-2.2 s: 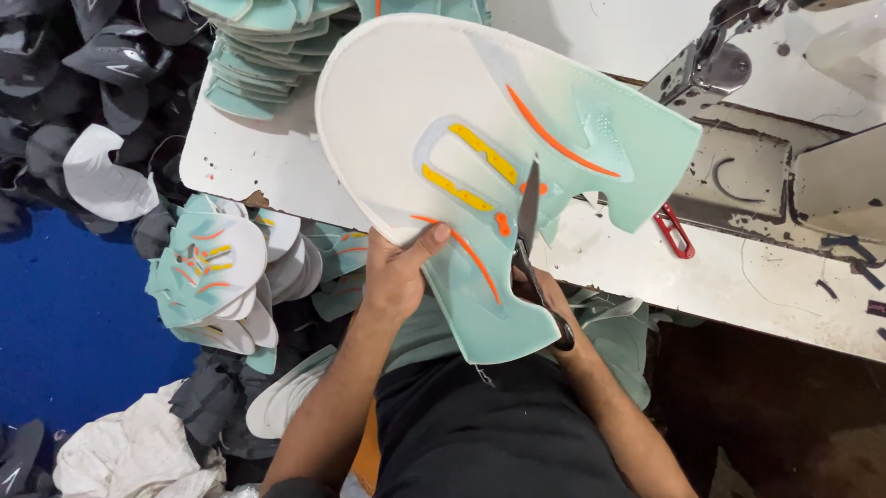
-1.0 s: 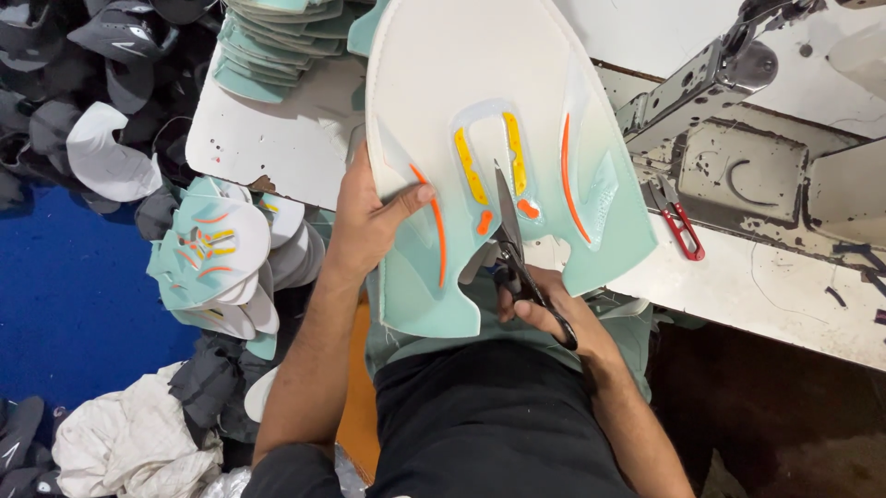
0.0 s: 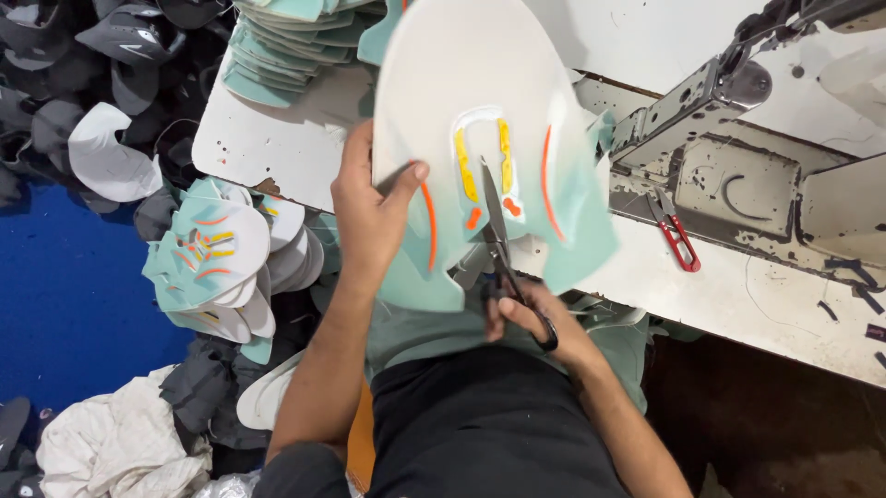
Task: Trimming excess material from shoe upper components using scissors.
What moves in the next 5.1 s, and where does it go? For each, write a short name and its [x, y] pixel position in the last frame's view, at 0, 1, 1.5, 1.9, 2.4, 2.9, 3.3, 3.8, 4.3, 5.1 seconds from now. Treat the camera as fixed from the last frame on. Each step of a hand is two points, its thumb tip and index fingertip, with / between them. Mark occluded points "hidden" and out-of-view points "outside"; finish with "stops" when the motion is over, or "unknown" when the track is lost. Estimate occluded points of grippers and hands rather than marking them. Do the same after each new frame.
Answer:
black-handled scissors: [501, 252] [503, 256] [503, 256] [510, 253] [511, 257] [509, 249] [493, 225] [470, 186] [466, 187] [485, 192]
mint and white shoe upper: [485, 163] [493, 182] [497, 197] [499, 202] [500, 214] [500, 233] [485, 230] [479, 212] [484, 197] [509, 191]
left hand: [424, 163]/[395, 128] [433, 180]/[411, 146] [440, 196]/[418, 164] [434, 183]/[422, 164] [441, 195]/[429, 161] [446, 218]/[437, 186] [422, 204]/[413, 173] [393, 198]/[381, 158] [378, 205]/[367, 164] [422, 230]/[414, 200]
right hand: [499, 304]/[496, 320] [493, 304]/[497, 313] [490, 300]/[496, 311] [494, 297]/[500, 309] [503, 307]/[485, 301] [497, 306]/[484, 281] [485, 298]/[481, 267] [484, 297]/[484, 255] [490, 296]/[492, 261] [484, 301]/[482, 289]

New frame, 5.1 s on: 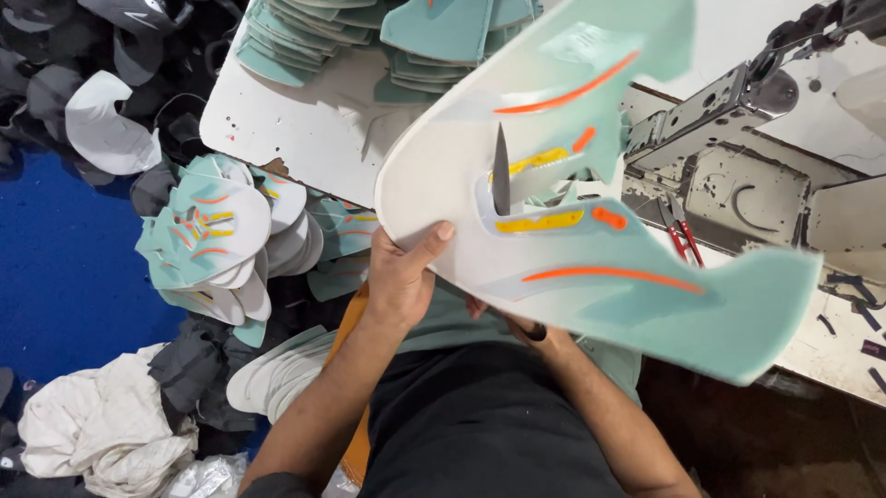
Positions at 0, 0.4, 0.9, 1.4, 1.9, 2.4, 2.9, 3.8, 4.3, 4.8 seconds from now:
black-handled scissors: [501, 194] [513, 210] [509, 202] [516, 204] [526, 213] [531, 221] [529, 223] [521, 225] [539, 224] [523, 224]
mint and white shoe upper: [537, 196] [552, 207] [528, 188] [514, 188] [533, 215] [537, 232] [537, 224] [534, 216] [545, 233] [521, 241]
left hand: [446, 229]/[438, 198] [454, 221]/[445, 177] [464, 222]/[453, 181] [459, 207]/[451, 171] [477, 230]/[478, 207] [484, 245]/[482, 219] [480, 214]/[475, 188] [472, 209]/[463, 180] [485, 222]/[487, 199] [465, 209]/[462, 183]
right hand: [493, 304]/[491, 291] [502, 290]/[498, 268] [499, 294]/[499, 269] [512, 302]/[520, 269] [529, 300]/[537, 268] [538, 297]/[546, 265] [549, 300]/[559, 267] [555, 305]/[555, 282] [548, 296]/[543, 272] [545, 295]/[539, 271]

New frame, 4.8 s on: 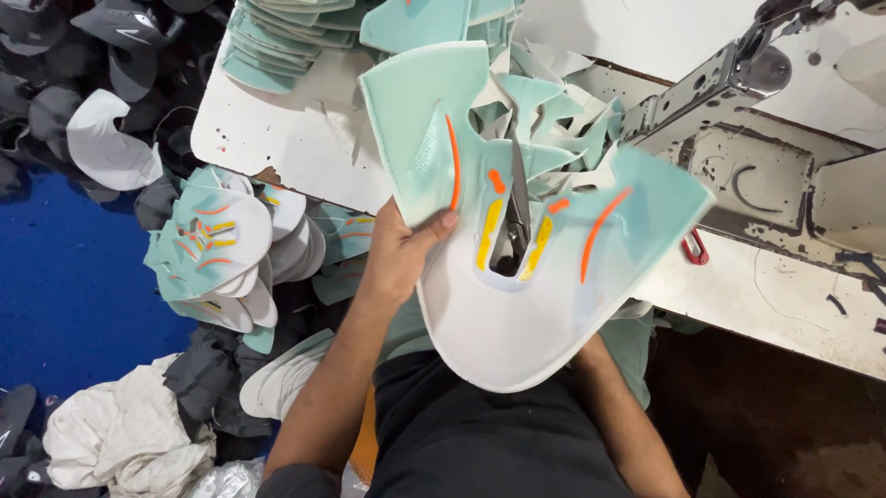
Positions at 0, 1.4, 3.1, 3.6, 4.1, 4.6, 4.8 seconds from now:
black-handled scissors: [518, 221] [516, 213] [522, 229] [524, 228] [530, 277] [516, 217] [513, 212]
mint and white shoe upper: [512, 241] [484, 272] [197, 267] stops
mint and white shoe upper: [418, 21] [418, 21] hidden outside [430, 102] [471, 126] [475, 124]
left hand: [453, 212]/[450, 186] [445, 233]/[451, 205] unknown
right hand: [543, 291]/[537, 267] [566, 304]/[564, 286] [506, 272]/[507, 290] [509, 269]/[509, 286] [509, 313]/[477, 284] [506, 309]/[505, 271] [504, 299]/[501, 277]

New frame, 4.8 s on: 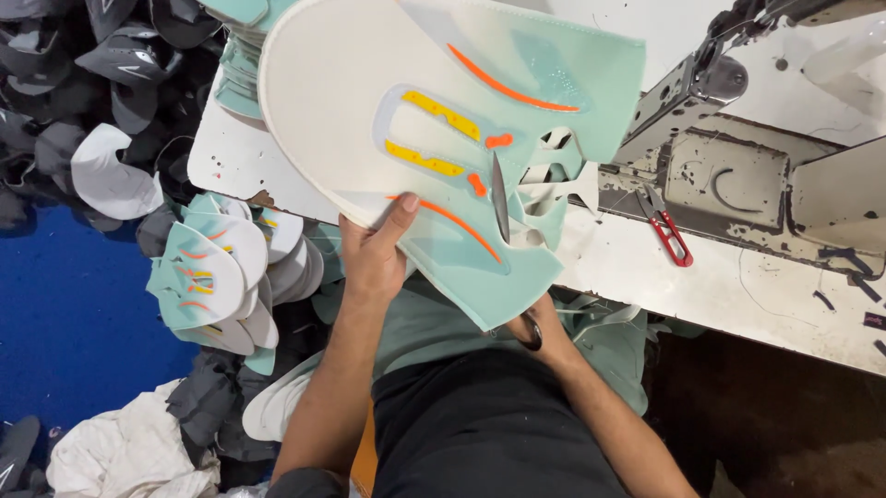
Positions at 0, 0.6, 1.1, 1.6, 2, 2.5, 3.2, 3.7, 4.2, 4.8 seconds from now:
black-handled scissors: [501, 221] [517, 243] [519, 253] [505, 257] [500, 258] [499, 259] [503, 254] [500, 258] [503, 204] [475, 211]
mint and white shoe upper: [438, 138] [460, 158] [477, 176] [476, 168] [473, 172] [492, 188] [498, 214] [494, 231] [519, 228] [508, 223]
left hand: [414, 204]/[403, 171] [429, 211]/[421, 178] [432, 214]/[430, 190] [413, 185]/[393, 141] [418, 185]/[399, 145] [436, 192]/[411, 154] [446, 215]/[427, 176] [443, 197]/[427, 160] [446, 231]/[438, 199] [417, 234]/[412, 196]
right hand: [496, 306]/[494, 285] [505, 298]/[506, 290] [507, 301]/[494, 286] [511, 310]/[513, 315] [501, 306]/[510, 315] [496, 312]/[472, 298] [493, 300]/[490, 307] [486, 309]/[484, 301] [490, 306]/[486, 291] [476, 308]/[472, 302]

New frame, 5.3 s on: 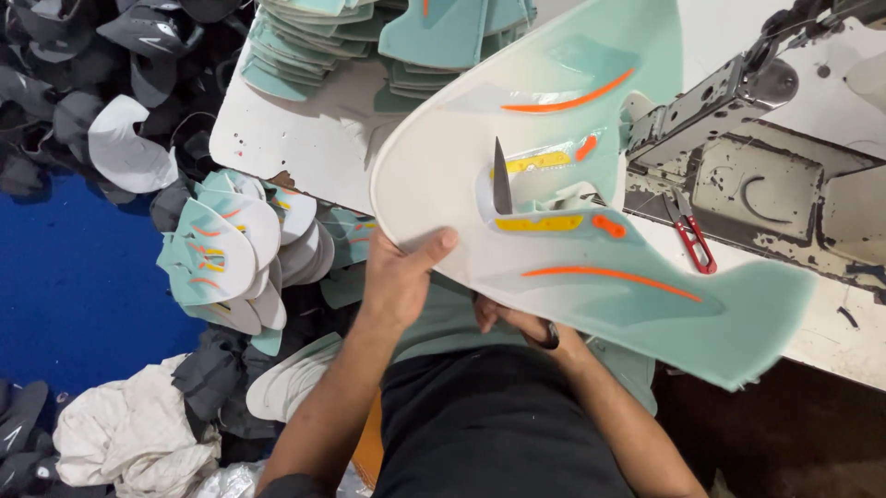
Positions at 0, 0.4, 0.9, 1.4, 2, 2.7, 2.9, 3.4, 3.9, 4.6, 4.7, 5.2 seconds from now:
black-handled scissors: [503, 196] [501, 213] [507, 207] [510, 207] [514, 201] [523, 208] [520, 204] [519, 211] [520, 204] [533, 214] [531, 215] [529, 221]
mint and white shoe upper: [537, 196] [529, 219] [541, 209] [547, 200] [527, 188] [522, 194] [523, 194] [518, 191] [522, 189] [539, 215] [538, 217] [535, 229]
left hand: [445, 231]/[432, 189] [431, 210]/[416, 169] [449, 225]/[434, 186] [440, 211]/[423, 161] [466, 231]/[461, 199] [470, 219]/[465, 188] [471, 220]/[464, 187] [461, 209]/[454, 179] [468, 210]/[458, 185] [483, 226]/[483, 202] [483, 229]/[480, 203] [473, 222]/[473, 202]
right hand: [489, 305]/[487, 311] [500, 308]/[483, 304] [488, 298]/[484, 310] [502, 308]/[493, 311] [506, 298]/[506, 275] [527, 305]/[533, 270] [528, 305]/[534, 269] [536, 285]/[510, 261] [538, 286]/[508, 264] [553, 283]/[536, 263] [554, 283]/[537, 262] [564, 298]/[553, 274]

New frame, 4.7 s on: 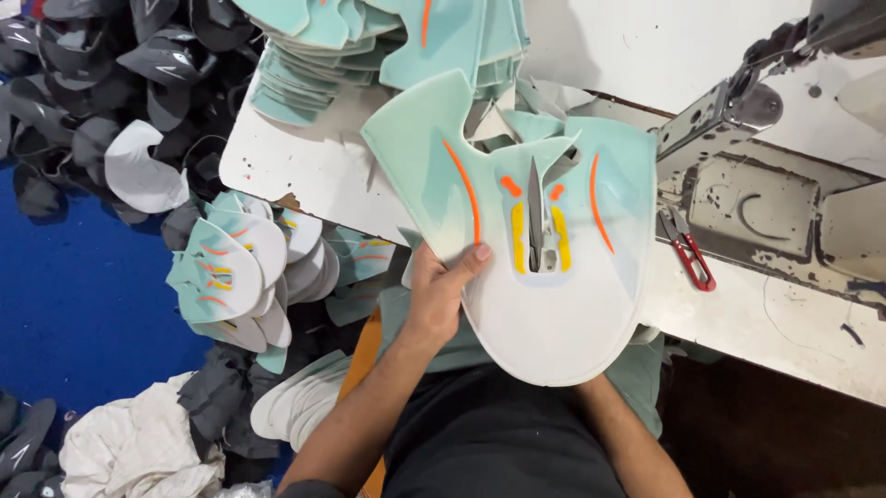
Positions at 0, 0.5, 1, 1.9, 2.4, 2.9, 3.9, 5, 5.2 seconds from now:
black-handled scissors: [536, 232] [533, 239] [534, 244] [521, 253] [522, 248] [538, 249] [530, 246] [535, 247] [535, 261]
mint and white shoe upper: [540, 238] [537, 249] [525, 275] [501, 286] [87, 206] [230, 289] stops
mint and white shoe upper: [435, 36] [435, 36] [435, 36] [435, 36] [435, 36] outside [438, 117] [485, 159] [496, 169]
left hand: [485, 249]/[483, 224] [476, 242]/[476, 223] [469, 242]/[469, 228] [456, 260]/[457, 227] [73, 262]/[18, 294] outside [432, 211]/[415, 171] [470, 240]/[463, 202] [457, 226]/[459, 203]
right hand: [558, 300]/[542, 279] [569, 315]/[558, 291] [563, 311]/[556, 285] [523, 309]/[528, 275] [507, 288]/[508, 307] [519, 295]/[518, 312] [520, 338]/[488, 316] [530, 317]/[537, 289] [542, 323]/[528, 302]

